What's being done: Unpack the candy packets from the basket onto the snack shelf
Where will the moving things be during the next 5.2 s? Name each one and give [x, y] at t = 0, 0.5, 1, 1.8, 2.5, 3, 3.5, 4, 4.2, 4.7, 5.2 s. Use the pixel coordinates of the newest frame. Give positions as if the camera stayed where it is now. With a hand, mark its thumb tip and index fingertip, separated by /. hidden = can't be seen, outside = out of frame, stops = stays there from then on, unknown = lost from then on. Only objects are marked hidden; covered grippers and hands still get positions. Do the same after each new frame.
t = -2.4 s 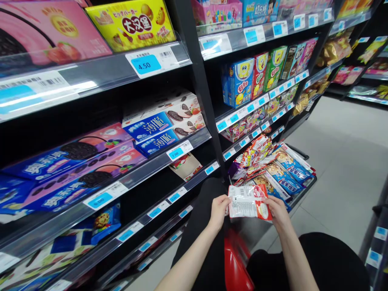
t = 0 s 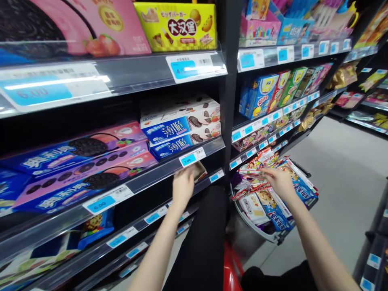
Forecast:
red and white candy packet: hidden hidden [247, 189] [247, 211] [256, 232] [251, 220] [249, 221] [250, 227] [257, 225] [250, 215] [254, 220]
right hand: [263, 176]/[259, 174] [258, 178]/[255, 181] [265, 188]/[260, 184] [257, 219]/[256, 207] [266, 224]/[264, 206] [264, 224]/[261, 217] [263, 217]/[261, 220] [262, 220]/[265, 221] [272, 221]/[269, 220] [265, 223]/[264, 220] [268, 218]/[266, 221]

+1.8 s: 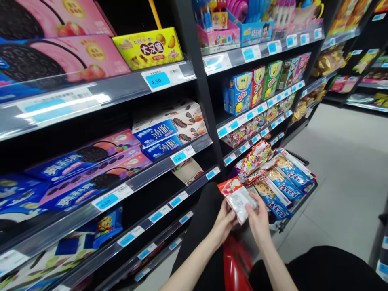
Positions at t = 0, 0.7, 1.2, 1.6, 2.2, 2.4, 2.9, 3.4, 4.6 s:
red and white candy packet: [238, 199] [247, 217] [243, 206] [241, 208] [242, 212] [247, 210] [243, 203] [246, 206] [247, 207]
left hand: [235, 209]/[233, 194] [232, 219]/[237, 201] [232, 211]/[231, 201] [228, 204]/[230, 208] [227, 203]/[224, 200] [228, 205]/[232, 203] [229, 203]/[231, 207] [231, 201]/[229, 211] [231, 203]/[230, 197]
right hand: [247, 204]/[248, 195] [255, 208]/[255, 193] [255, 209]/[253, 204] [254, 203]/[254, 206] [252, 205]/[256, 207] [261, 205]/[259, 205] [255, 208]/[255, 206] [258, 203]/[258, 207] [260, 202]/[265, 195]

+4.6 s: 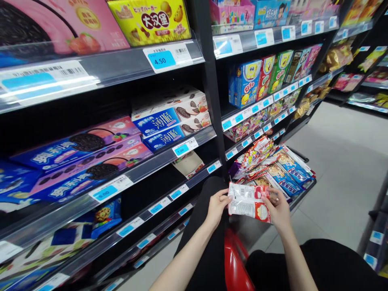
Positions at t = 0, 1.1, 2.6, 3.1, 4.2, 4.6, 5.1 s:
left hand: [233, 197]/[232, 191] [228, 194]/[230, 198] [232, 203]/[235, 201] [234, 198]/[231, 205] [235, 203]/[227, 184] [236, 202]/[235, 200] [233, 198]/[232, 198]

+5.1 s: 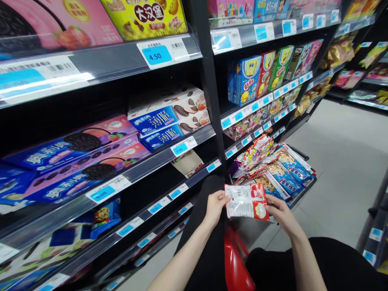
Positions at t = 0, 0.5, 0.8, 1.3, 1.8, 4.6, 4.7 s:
right hand: [264, 204]/[257, 195] [263, 199]/[257, 197] [263, 197]/[261, 201] [269, 196]/[264, 194] [262, 199]/[265, 191] [237, 159]/[239, 157] [234, 165]/[233, 166]

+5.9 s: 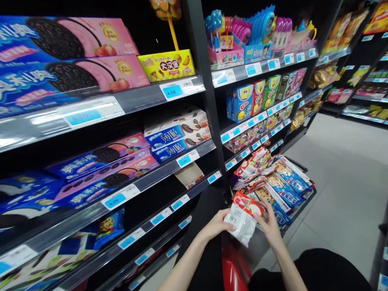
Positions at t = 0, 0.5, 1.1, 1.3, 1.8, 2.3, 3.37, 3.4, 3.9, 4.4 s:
red and white candy packet: [244, 218] [242, 209] [243, 213] [242, 214] [244, 213] [245, 220] [242, 225] [242, 225] [242, 224] [246, 226]
left hand: [237, 230]/[240, 215] [233, 211]/[228, 193] [232, 211]/[233, 208] [230, 208]/[233, 209] [231, 211]/[233, 209] [230, 219]/[232, 216] [232, 218]/[234, 221] [231, 218]/[234, 221] [231, 214]/[228, 212] [237, 226]/[240, 218]
right hand: [254, 213]/[257, 199] [252, 214]/[253, 204] [253, 211]/[252, 213] [253, 211]/[253, 215] [250, 214]/[251, 211] [250, 213]/[253, 218] [247, 219]/[250, 223] [246, 219]/[251, 223] [247, 216]/[253, 218] [256, 213]/[257, 197]

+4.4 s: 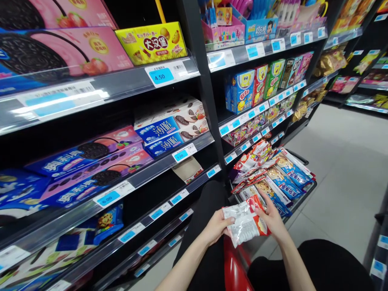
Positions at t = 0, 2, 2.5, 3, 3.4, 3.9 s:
red and white candy packet: [246, 221] [238, 215] [236, 228] [231, 269] [214, 267] [195, 232]
left hand: [237, 221]/[239, 213] [234, 219]/[231, 213] [195, 277]/[219, 261] [192, 249]/[196, 216] [165, 249]/[174, 261] [160, 217]/[166, 228]

